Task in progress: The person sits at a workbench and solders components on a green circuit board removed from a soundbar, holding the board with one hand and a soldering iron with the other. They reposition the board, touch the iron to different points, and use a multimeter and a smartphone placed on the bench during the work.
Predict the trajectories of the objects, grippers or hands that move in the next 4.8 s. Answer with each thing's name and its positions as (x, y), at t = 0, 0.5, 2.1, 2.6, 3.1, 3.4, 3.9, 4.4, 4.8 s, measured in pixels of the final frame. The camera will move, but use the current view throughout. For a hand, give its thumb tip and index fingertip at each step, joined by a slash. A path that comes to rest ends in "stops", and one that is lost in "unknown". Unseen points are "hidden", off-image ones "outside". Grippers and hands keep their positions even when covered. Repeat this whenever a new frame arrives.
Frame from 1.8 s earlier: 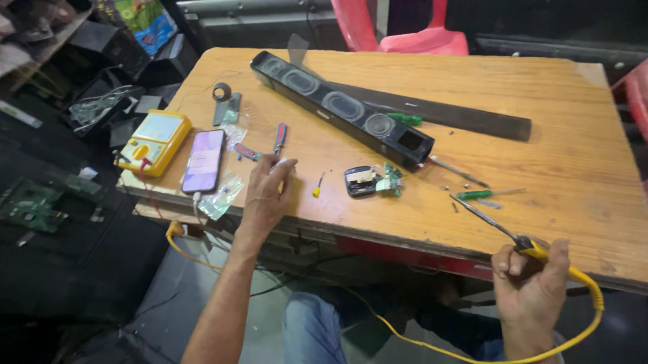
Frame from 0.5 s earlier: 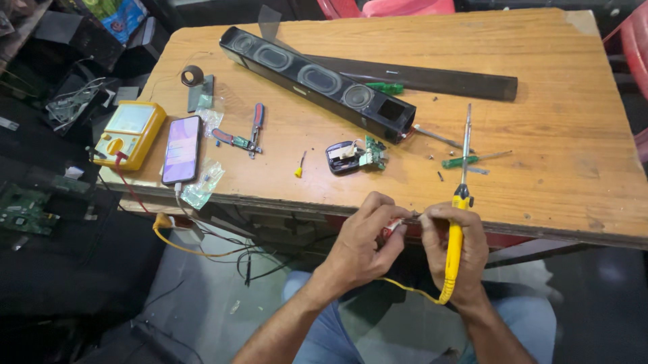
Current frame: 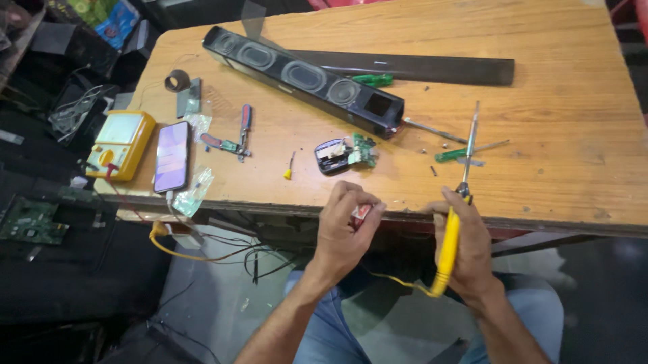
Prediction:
yellow soldering iron: (458, 207) (439, 210) outside outside (480, 256) (400, 204) (406, 202) (450, 199) (443, 213)
red and white solder wire pack: (360, 213) (407, 246) outside (578, 331) (442, 279) (377, 234) (385, 233) (354, 169) (358, 172)
left hand: (381, 209)/(375, 204) (429, 249)/(422, 243) outside outside (467, 287)/(462, 276) (395, 241)/(391, 232) (408, 238)/(400, 228) (363, 167)/(362, 160) (356, 171)/(359, 160)
right hand: (435, 219)/(440, 194) (436, 238)/(421, 200) unknown

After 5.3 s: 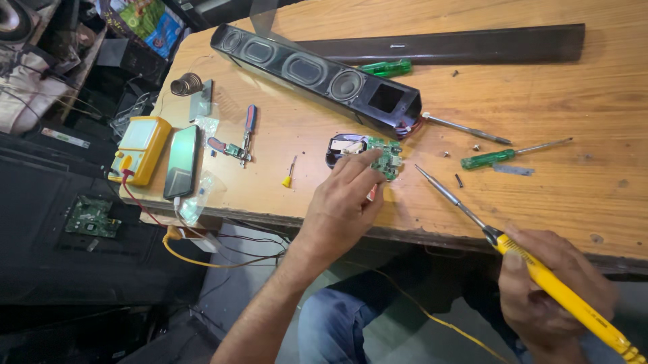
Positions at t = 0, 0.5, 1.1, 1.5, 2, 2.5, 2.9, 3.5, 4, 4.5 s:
yellow soldering iron: (511, 249) (480, 248) (473, 238) (460, 250) (452, 250) (448, 248) (449, 241) stops
red and white solder wire pack: (373, 192) (368, 192) (355, 186) (357, 182) (358, 183) (361, 182) (364, 180) hidden hidden hidden
green circuit board with black end cap: (377, 156) (371, 155) (367, 147) (368, 145) stops
left hand: (381, 188)/(380, 180) (376, 185)/(371, 182) (367, 174)/(361, 170) (368, 170)/(363, 165) (368, 173)/(364, 167) (370, 174)/(367, 166) (371, 173)/(368, 164) (373, 173)/(372, 163) (373, 175)/(374, 159) (375, 179)/(376, 162)
right hand: (515, 251)/(514, 233) (476, 252)/(491, 234) (463, 241)/(478, 226) (447, 248)/(461, 235) (443, 247)/(445, 241) (440, 252)/(442, 239) (442, 253)/(435, 240) (448, 257)/(436, 246) stops

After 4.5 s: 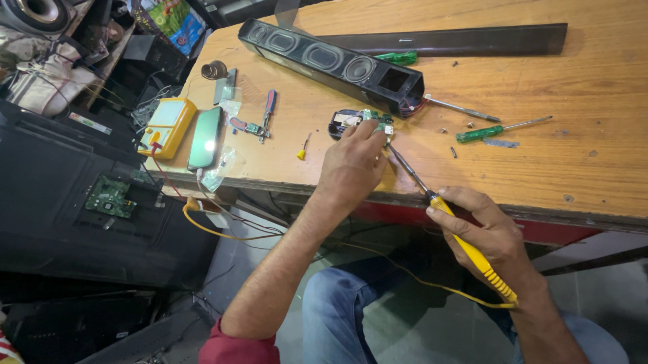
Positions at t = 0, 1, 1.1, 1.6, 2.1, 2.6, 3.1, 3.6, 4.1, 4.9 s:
red and white solder wire pack: hidden hidden hidden (376, 156) (371, 150) (294, 114) (280, 136) stops
left hand: (381, 156)/(383, 140) (385, 154)/(387, 139) (385, 154)/(386, 140) (381, 152)/(383, 138) (376, 148)/(373, 141) (304, 111)/(297, 108) (372, 147)/(362, 101) (377, 145)/(377, 112) stops

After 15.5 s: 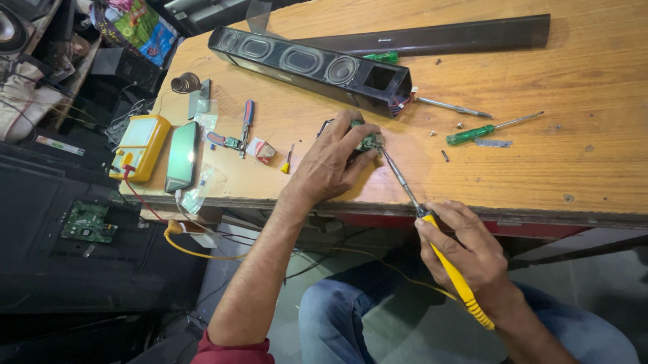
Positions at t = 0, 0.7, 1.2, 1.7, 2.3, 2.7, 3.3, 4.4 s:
yellow soldering iron: (430, 223) (439, 225) (476, 215) (462, 218) (469, 215) (472, 229) (457, 242) (451, 243)
green circuit board with black end cap: (368, 141) (369, 140) (366, 142) (365, 145) (367, 150) stops
left hand: (374, 156)/(376, 130) (373, 157)/(376, 124) (364, 162)/(371, 125) (372, 167)/(366, 122) (377, 170)/(370, 131) (377, 169)/(370, 134) stops
right hand: (423, 235)/(420, 220) (434, 233)/(436, 219) (477, 219)/(482, 204) (459, 219)/(467, 204) (467, 217)/(473, 201) (466, 235)/(473, 212) (452, 245)/(452, 226) (450, 248)/(444, 228)

